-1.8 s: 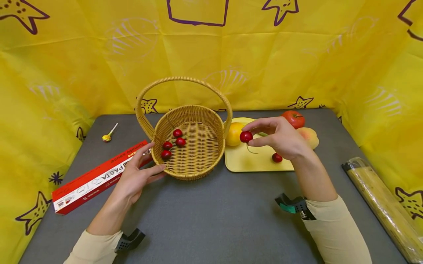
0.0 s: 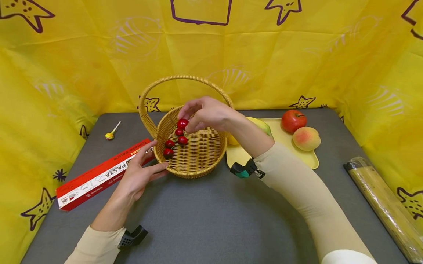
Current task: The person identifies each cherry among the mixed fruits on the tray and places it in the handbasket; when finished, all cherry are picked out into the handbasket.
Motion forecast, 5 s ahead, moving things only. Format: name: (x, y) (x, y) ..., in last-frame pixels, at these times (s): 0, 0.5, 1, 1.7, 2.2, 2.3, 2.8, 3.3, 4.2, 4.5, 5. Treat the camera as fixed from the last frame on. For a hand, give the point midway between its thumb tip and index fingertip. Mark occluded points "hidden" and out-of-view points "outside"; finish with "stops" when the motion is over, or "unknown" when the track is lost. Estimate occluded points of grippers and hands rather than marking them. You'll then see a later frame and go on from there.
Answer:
red cherry: (182, 124) (175, 127) (174, 133) (176, 142) (175, 145) (175, 145) (176, 146) stops
right hand: (180, 125) (173, 128) (171, 133) (174, 142) (174, 144) (174, 144) (173, 145) (171, 143) (165, 133) (167, 133) (174, 136)

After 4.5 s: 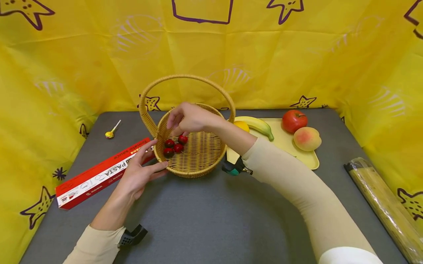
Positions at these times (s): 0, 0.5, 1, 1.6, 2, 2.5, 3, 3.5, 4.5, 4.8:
right hand: (167, 132) (175, 136) (186, 137) (210, 135) (228, 137) (254, 136) (272, 138) (278, 138) (279, 150) (280, 152)

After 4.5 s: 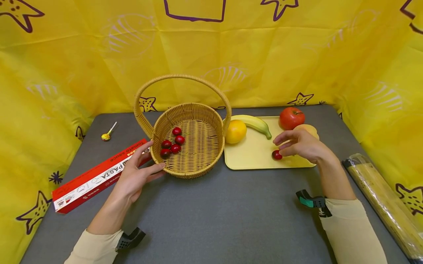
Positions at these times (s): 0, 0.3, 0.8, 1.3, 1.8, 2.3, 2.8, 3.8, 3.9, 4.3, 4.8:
red cherry: (276, 155) (276, 155) (275, 155) (274, 154) (274, 153) (272, 152) (267, 148) (246, 142) (243, 142) (226, 141) (203, 139)
right hand: (276, 148) (277, 150) (275, 155) (273, 155) (273, 154) (271, 152) (265, 149) (245, 143) (242, 142) (225, 141) (201, 139)

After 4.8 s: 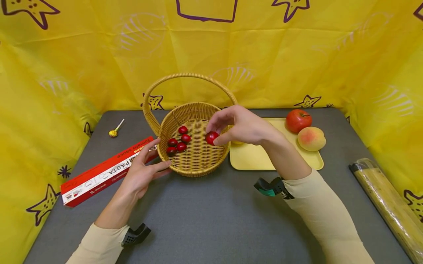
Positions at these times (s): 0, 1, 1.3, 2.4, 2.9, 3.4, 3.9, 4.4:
red cherry: (212, 138) (186, 121) (186, 118) (194, 125) stops
right hand: (209, 138) (182, 120) (182, 117) (189, 124) (189, 126) (189, 127) (189, 125) (187, 122)

